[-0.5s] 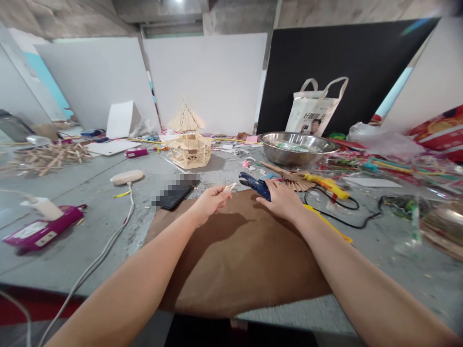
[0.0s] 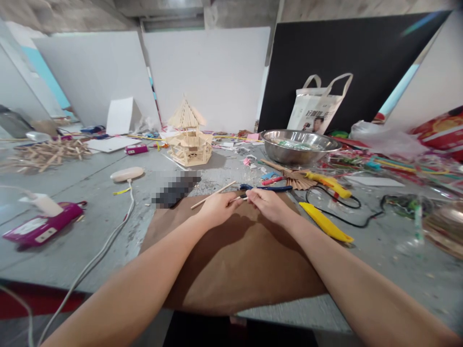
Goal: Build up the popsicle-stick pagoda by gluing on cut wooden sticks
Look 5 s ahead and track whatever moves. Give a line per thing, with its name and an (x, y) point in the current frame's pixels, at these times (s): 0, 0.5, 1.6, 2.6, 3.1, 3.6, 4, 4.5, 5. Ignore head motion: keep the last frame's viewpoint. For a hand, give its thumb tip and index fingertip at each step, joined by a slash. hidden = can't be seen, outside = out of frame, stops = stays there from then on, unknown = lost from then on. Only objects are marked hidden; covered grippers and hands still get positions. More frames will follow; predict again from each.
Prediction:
blue ratchet cutter: (260, 188) (260, 188) (260, 188) (269, 191) (268, 172) (257, 174) (255, 180) (247, 187) (246, 188)
short wooden stick: (242, 199) (242, 198) (244, 196) (234, 189) (224, 186) (222, 185) (228, 187) (223, 182) (224, 184)
left hand: (241, 201)/(231, 209) (245, 199)/(232, 210) (244, 197)/(235, 208) (232, 192)/(226, 199) (229, 187)/(226, 197) (227, 182)/(226, 192) (235, 185)/(234, 195) (229, 183)/(222, 196) (232, 185)/(225, 201)
right hand: (248, 191)/(251, 204) (245, 190)/(253, 205) (248, 185)/(253, 200) (279, 209)/(273, 187) (275, 187)/(277, 184) (258, 193)/(251, 190) (251, 205)/(241, 190) (260, 205)/(252, 185) (262, 206)/(252, 187)

